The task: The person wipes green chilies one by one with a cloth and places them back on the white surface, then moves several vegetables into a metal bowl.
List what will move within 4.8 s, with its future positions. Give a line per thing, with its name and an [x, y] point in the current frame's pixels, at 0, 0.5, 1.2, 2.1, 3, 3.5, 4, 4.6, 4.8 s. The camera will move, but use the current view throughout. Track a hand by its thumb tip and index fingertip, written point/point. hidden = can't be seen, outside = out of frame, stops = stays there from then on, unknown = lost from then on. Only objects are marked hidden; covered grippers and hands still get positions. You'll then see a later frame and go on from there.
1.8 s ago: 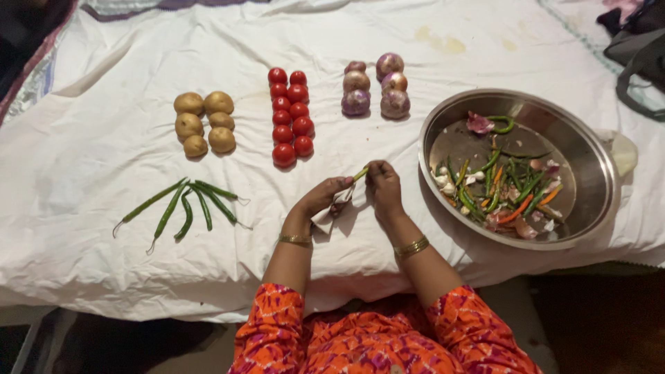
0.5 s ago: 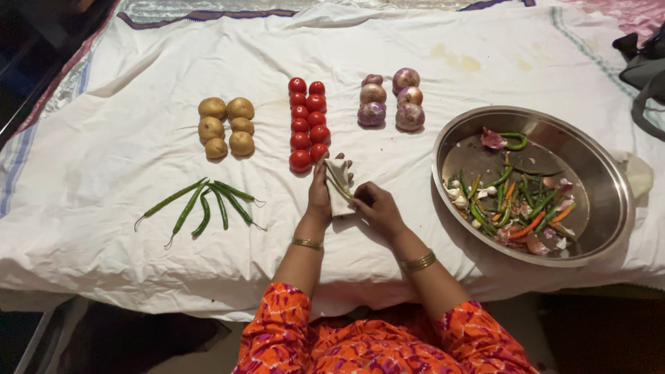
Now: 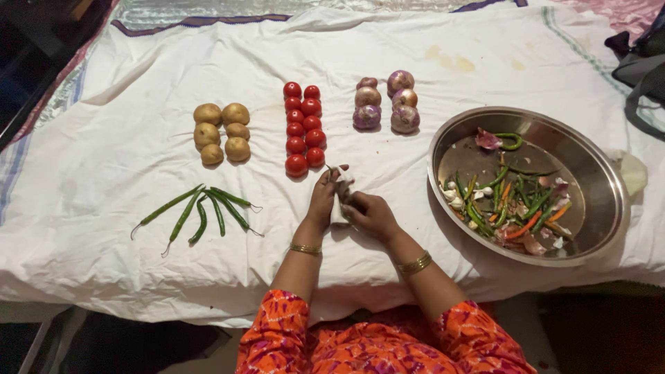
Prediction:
small white wiping cloth: [342, 197] [338, 217] [342, 213] [340, 215] [343, 197] [345, 201] [346, 203] [339, 198] [339, 195]
short light green chili: [339, 182] [351, 184] [368, 188] [394, 175] [354, 176] [357, 175] [356, 174] [343, 188] [342, 186]
left hand: [335, 171]/[346, 168] [356, 194]/[356, 210] [358, 193]/[359, 209] [354, 192]/[357, 203] [319, 165]/[348, 159] [341, 177]/[351, 167] [345, 177]/[353, 171] [334, 172]/[342, 172] [329, 169]/[337, 169]
right hand: [346, 208]/[351, 206] [362, 194]/[362, 186] [381, 176]/[377, 181] [403, 172]/[395, 175] [353, 186]/[356, 187] [357, 185]/[359, 184] [359, 184]/[360, 183] [346, 201]/[345, 179] [347, 197]/[347, 189]

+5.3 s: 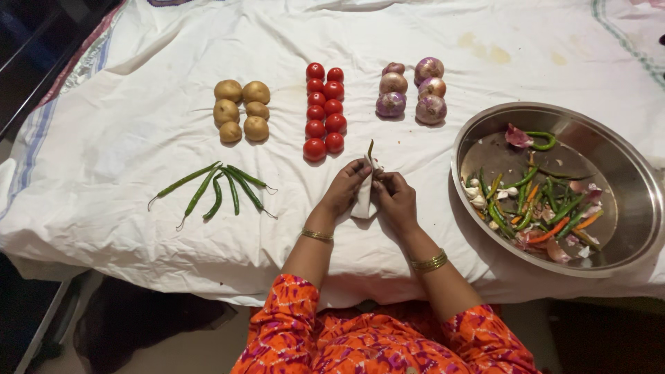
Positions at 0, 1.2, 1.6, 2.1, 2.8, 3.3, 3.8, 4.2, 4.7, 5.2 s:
small white wiping cloth: [365, 192] [365, 198] [368, 199] [358, 191] [359, 204] [368, 201] [365, 213] [368, 210] [366, 193] [341, 202]
short light green chili: [371, 160] [368, 157] [363, 157] [379, 161] [400, 166] [385, 184] [388, 185] [413, 172] [408, 171] [374, 185]
left hand: [368, 167]/[374, 163] [366, 170]/[375, 171] [363, 166]/[376, 172] [347, 158]/[361, 161] [370, 172]/[380, 176] [375, 185]/[373, 201] [378, 188]/[378, 201] [368, 177]/[371, 193] [354, 171]/[346, 150] [371, 191]/[371, 181]
right hand: [375, 182]/[373, 178] [370, 188]/[371, 188] [368, 190]/[371, 188] [363, 202]/[370, 204] [397, 178]/[397, 179] [383, 193]/[377, 189] [388, 182]/[385, 188] [425, 170]/[420, 180] [420, 170]/[416, 178] [389, 179]/[387, 186]

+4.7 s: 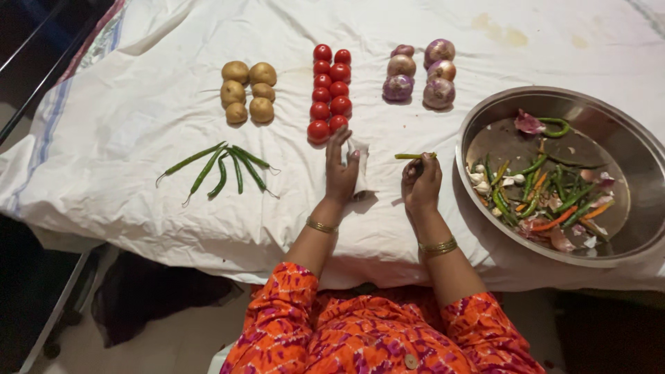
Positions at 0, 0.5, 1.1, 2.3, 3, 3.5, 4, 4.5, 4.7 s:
short light green chili: [414, 156] [376, 170] [364, 166] [372, 168] [360, 165] [212, 157] [208, 146] [203, 143] [204, 135]
left hand: [357, 154]/[350, 132] [374, 175]/[374, 164] [363, 165]/[366, 160] [372, 172]/[373, 164] [367, 170]/[364, 162] [225, 160]/[219, 157] [205, 152]/[200, 156] [203, 144]/[202, 144] [203, 138]/[204, 136]
right hand: [426, 154]/[421, 163] [394, 163]/[390, 170] [395, 158]/[388, 149] [380, 172]/[381, 167] [383, 174]/[376, 169] [385, 170]/[381, 169] stops

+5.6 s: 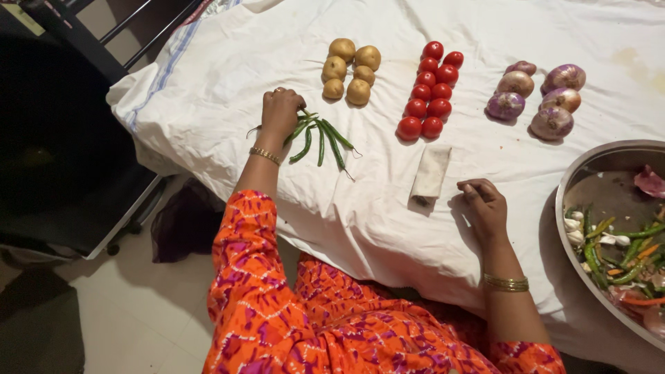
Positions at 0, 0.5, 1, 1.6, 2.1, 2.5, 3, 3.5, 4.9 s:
small white wiping cloth: [430, 173] [430, 173] [430, 173] [430, 173] [430, 173] [430, 173] [430, 173] [460, 166] [458, 172]
short light green chili: [304, 112] [307, 116] [302, 124] [303, 125] [307, 127] [309, 128] stops
bunch of green chilies: [315, 136] [315, 136] [315, 136] [319, 136] [331, 131] [327, 124] [316, 138] stops
left hand: [297, 108]/[303, 109] [301, 110]/[303, 112] [299, 123]/[299, 121] [316, 131]/[299, 136] [356, 139]/[311, 126] [323, 141]/[311, 115] [409, 169]/[408, 145] [449, 196]/[449, 180] [452, 213]/[446, 171]
right hand: [465, 189]/[460, 188] [469, 189]/[463, 188] [470, 188]/[464, 188] [470, 187]/[464, 187] [472, 186]/[466, 186] [474, 186]/[468, 186] [473, 187]/[471, 188] [491, 225]/[491, 218] outside

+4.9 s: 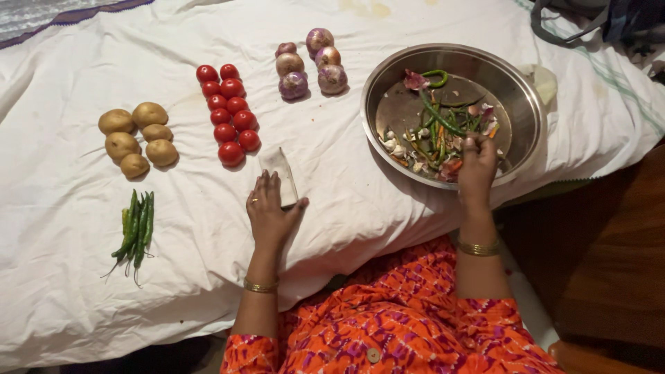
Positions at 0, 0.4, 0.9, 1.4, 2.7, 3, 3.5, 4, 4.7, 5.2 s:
small white wiping cloth: [279, 173] [278, 168] [289, 128] [288, 134] [282, 143] [284, 146] [296, 156] [301, 158] [304, 166] [302, 175]
long dark green chili: [441, 117] [458, 113] [319, 104] [270, 135] [304, 114] [283, 138] [302, 170] [304, 179] [305, 145] [311, 142]
left hand: [306, 203]/[276, 174] [285, 196]/[281, 176] [257, 144]/[271, 128] [246, 145]/[272, 128] [238, 146]/[257, 128] [241, 151]/[262, 132] [281, 145]/[282, 126] [296, 142]/[296, 136] [299, 144]/[307, 153] [297, 152]/[308, 162]
right hand: [469, 140]/[467, 138] [478, 139]/[476, 137] [364, 119]/[359, 119] [304, 131]/[302, 134] [324, 121]/[319, 128] [317, 123]/[313, 127] [307, 129]/[303, 133] [303, 132]/[304, 133] [310, 129]/[310, 131] [325, 119]/[324, 124]

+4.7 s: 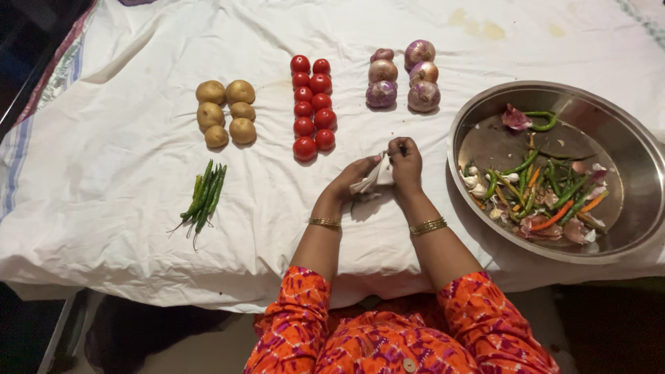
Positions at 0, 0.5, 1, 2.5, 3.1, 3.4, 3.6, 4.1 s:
small white wiping cloth: [374, 178] [370, 186] [369, 187] [354, 154] [368, 150] stops
long dark green chili: [382, 158] [389, 156] [394, 155] [358, 127] [352, 125] [344, 130] [345, 130] [362, 171]
left hand: [377, 156]/[382, 166] [373, 163]/[381, 176] [372, 163]/[381, 172] [334, 146]/[348, 140] [365, 153]/[370, 148] [354, 148]/[367, 148] [350, 146]/[363, 146] [350, 143]/[355, 141]
right hand: [391, 142]/[391, 144] [410, 136]/[406, 141] [417, 136]/[410, 143] [378, 155]/[383, 151] [366, 166]/[367, 163] [366, 175]/[368, 174] [363, 177]/[367, 174] [366, 190]/[372, 187]

